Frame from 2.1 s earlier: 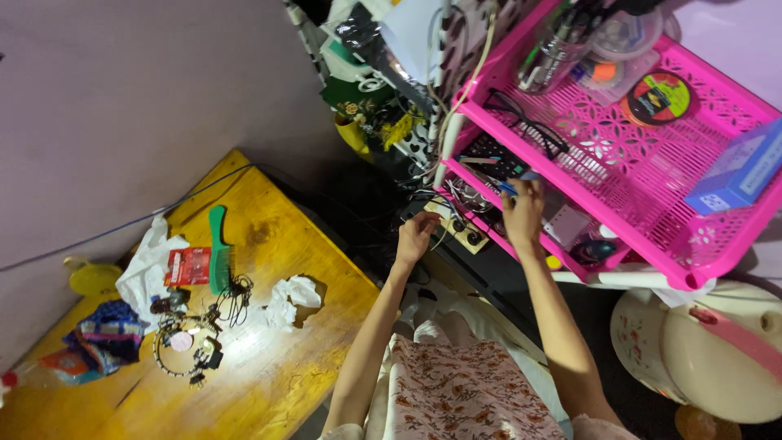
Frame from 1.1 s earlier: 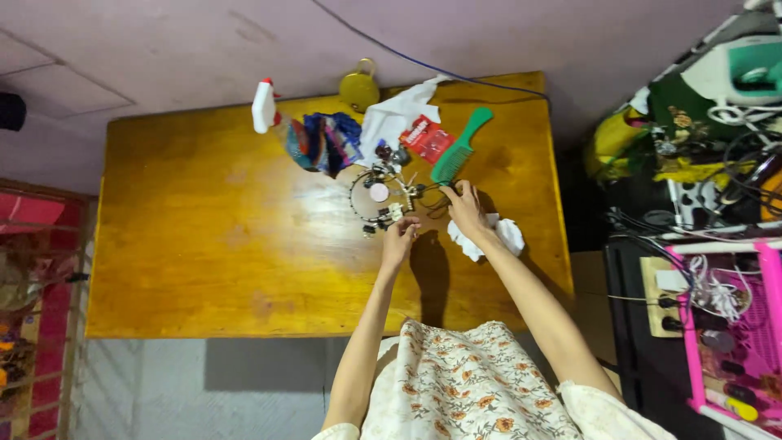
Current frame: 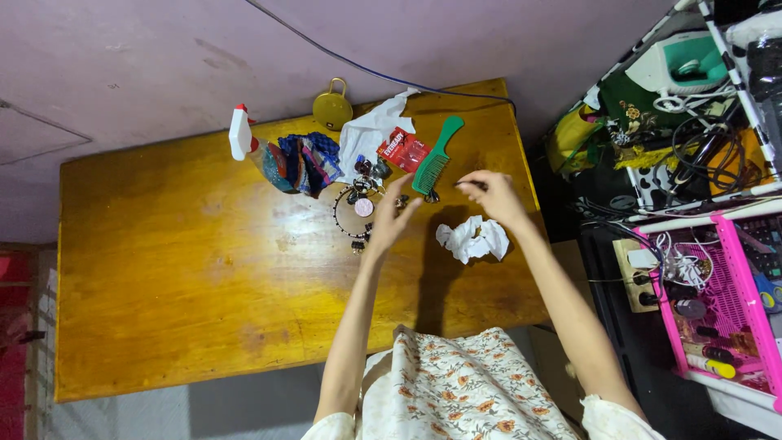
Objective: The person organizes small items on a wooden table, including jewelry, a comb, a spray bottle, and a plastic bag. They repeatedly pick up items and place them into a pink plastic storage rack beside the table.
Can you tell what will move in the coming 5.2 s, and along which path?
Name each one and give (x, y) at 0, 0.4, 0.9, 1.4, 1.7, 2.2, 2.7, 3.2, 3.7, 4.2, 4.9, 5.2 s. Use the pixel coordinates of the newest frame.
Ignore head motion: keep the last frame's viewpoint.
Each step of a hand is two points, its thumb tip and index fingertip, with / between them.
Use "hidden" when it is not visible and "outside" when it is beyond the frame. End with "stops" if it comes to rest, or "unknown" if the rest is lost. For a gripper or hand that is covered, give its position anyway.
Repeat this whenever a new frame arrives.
bunch of black hair ties: (469, 185) (443, 197) (432, 199) (449, 184) (466, 188) (569, 235) (670, 270) (695, 287) hidden hidden hidden hidden
left hand: (421, 200)/(415, 175) (424, 198)/(432, 203) (420, 179)/(430, 186) (437, 193)/(445, 206) (442, 193)/(445, 210) (572, 212)/(561, 226) (682, 253)/(674, 256) (737, 256)/(719, 253) (723, 233)/(717, 233) (690, 227)/(692, 232) (479, 209)/(484, 201) (393, 218)/(397, 210)
right hand: (461, 186)/(458, 181) (452, 197)/(450, 188) (435, 185)/(431, 178) (457, 168)/(454, 165) (489, 180)/(488, 177) (572, 224)/(570, 217) (666, 264)/(675, 255) (694, 270)/(693, 267) (732, 244)/(751, 246) (738, 255)/(750, 249) (496, 211)/(490, 205) (414, 197)/(420, 189)

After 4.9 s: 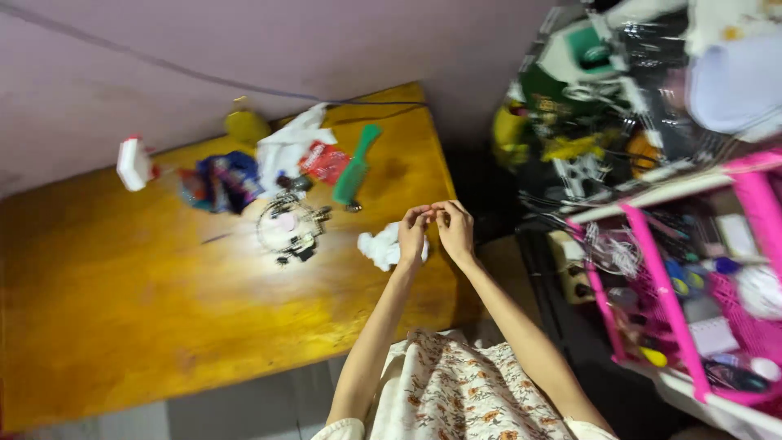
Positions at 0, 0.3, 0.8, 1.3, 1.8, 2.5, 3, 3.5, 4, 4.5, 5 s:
black looped hair tie: (353, 208) (353, 208) (350, 207) (350, 222) (483, 227) hidden hidden hidden hidden hidden hidden
left hand: (425, 213)/(430, 205) (346, 235)/(349, 226) (329, 241)/(335, 234) (361, 227)/(359, 219) (474, 239)/(474, 221) (554, 249)/(563, 249) (534, 239)/(544, 238) (469, 227)/(475, 223) (321, 237)/(323, 231) (291, 228)/(292, 221) (293, 218)/(296, 210)
right hand: (439, 214)/(432, 208) (364, 211)/(370, 202) (360, 217)/(368, 210) (360, 243)/(366, 230) (471, 242)/(476, 234) (658, 227)/(668, 226) (666, 221)/(669, 220) (492, 224)/(489, 220) (355, 229)/(351, 226) (340, 183)/(334, 174) (326, 185)/(319, 171)

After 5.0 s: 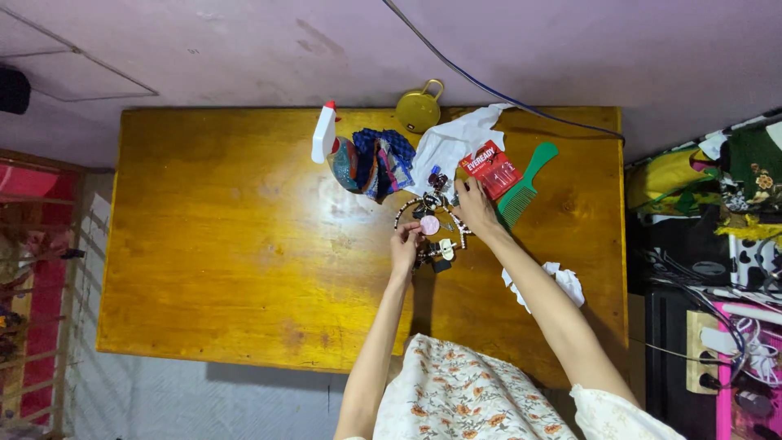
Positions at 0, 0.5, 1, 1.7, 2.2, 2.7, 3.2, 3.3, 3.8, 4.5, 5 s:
small dark bottle: (461, 191) (466, 179) (452, 185) hidden hidden (463, 196) (471, 214) (472, 218) (474, 225) (475, 232) (487, 218)
small blue nail polish bottle: (435, 171) (435, 171) (435, 171) hidden hidden hidden (454, 210) (456, 213) (451, 227) (449, 234) (453, 237)
brown hair claw clip: (437, 181) (437, 181) (442, 185) (436, 202) (427, 201) (419, 190) (443, 215) (442, 220) (429, 225) (430, 228) (435, 230)
left hand: (415, 232)/(419, 224) (416, 227)/(420, 219) (412, 222)/(417, 214) (430, 228)/(436, 217) (431, 219)/(425, 213) (427, 206)/(435, 186) (442, 209)/(448, 207) (454, 212)/(452, 211) (445, 214)/(443, 211) (444, 217)/(446, 220) (451, 219)/(453, 225)
right hand: (458, 205)/(456, 188) (454, 181)/(453, 170) (442, 192)/(447, 180) (444, 195)/(438, 187) (449, 205)/(445, 200) (455, 209)/(453, 186) (458, 222)/(459, 199) (459, 224)/(458, 201) (460, 226)/(461, 210) (473, 215)/(466, 207) (464, 216)/(473, 209)

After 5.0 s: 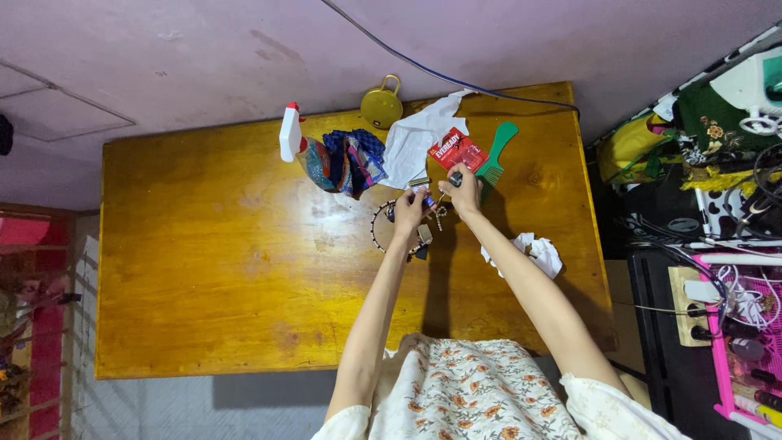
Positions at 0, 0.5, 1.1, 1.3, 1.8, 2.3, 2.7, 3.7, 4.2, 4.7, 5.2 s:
small dark bottle: (456, 178) (456, 179) (490, 217) (535, 224) (696, 343) outside hidden hidden hidden hidden hidden
small blue nail polish bottle: (425, 200) (405, 205) (473, 206) (519, 215) (697, 332) outside hidden hidden hidden hidden hidden
brown hair claw clip: (411, 199) (389, 204) (473, 219) (509, 225) (686, 327) outside outside outside (633, 310) (443, 238) (424, 203)
pearl-studded headband: (393, 229) (393, 229) (393, 229) (393, 229) (393, 229) (393, 229) (393, 229) (393, 229) (393, 229) (393, 229) (371, 234)
pearl hair claw clip: (436, 214) (436, 214) (436, 214) (436, 214) (436, 214) (436, 214) (436, 214) (436, 214) (436, 214) (436, 214) (412, 219)
left hand: (423, 184)/(426, 192) (400, 190)/(403, 198) (472, 198)/(474, 196) (506, 195)/(524, 202) (674, 283)/(702, 301) outside (766, 337)/outside (772, 328)/outside (588, 248)/(606, 260) (391, 239)/(403, 234) (359, 246)/(354, 240)
right hand: (437, 184)/(445, 175) (441, 178)/(448, 175) (471, 217)/(474, 203) (516, 222)/(520, 211) (675, 325)/(684, 323) outside outside outside (620, 296)/(621, 285) (448, 225)/(452, 222) (422, 206)/(423, 204)

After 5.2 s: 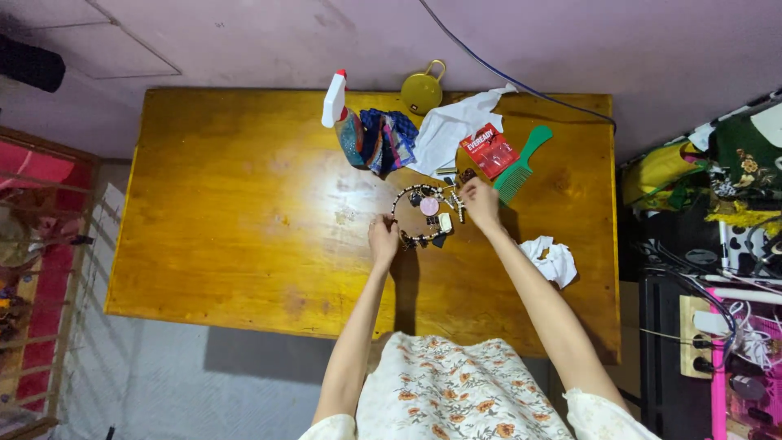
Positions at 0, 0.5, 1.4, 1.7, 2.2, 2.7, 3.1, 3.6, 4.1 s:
pearl-studded headband: (414, 211) (410, 203) (400, 207) (404, 203) (518, 210) (736, 319) outside outside outside
black key with round pink tag: (424, 203) (424, 203) (446, 194) (461, 196) (540, 238) (726, 339) outside outside outside
pearl hair claw clip: (456, 202) (443, 191) (483, 227) stops
left hand: (398, 225)/(393, 219) (392, 207)/(393, 204) (373, 200)/(386, 191) (385, 194)/(398, 188) (503, 205)/(516, 204) (704, 324)/(703, 312) outside outside outside
right hand: (461, 194)/(462, 192) (439, 202)/(439, 194) (448, 218)/(444, 200) (449, 203)/(457, 190) (541, 218)/(539, 212) (719, 321)/(721, 311) outside outside outside

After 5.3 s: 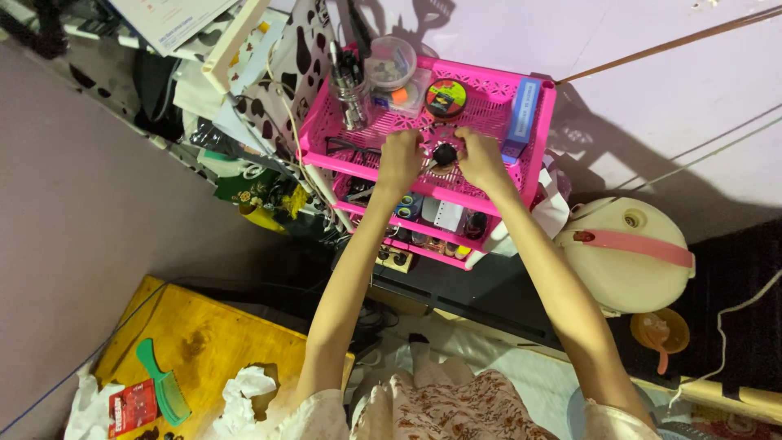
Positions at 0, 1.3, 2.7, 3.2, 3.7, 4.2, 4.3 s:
pearl hair claw clip: outside outside (270, 311) (489, 167) (494, 180) (441, 187) (441, 187)
left hand: (417, 150)/(421, 144) outside (285, 314)/(287, 302) (426, 193)/(437, 181) (442, 193)/(453, 181) (311, 264)/(310, 251) (277, 294)/(275, 281)
right hand: (457, 156)/(454, 138) (240, 424)/(229, 427) (290, 298)/(289, 285) (495, 159)/(496, 153) (495, 177)/(491, 168) (318, 253)/(306, 246) (284, 281)/(272, 276)

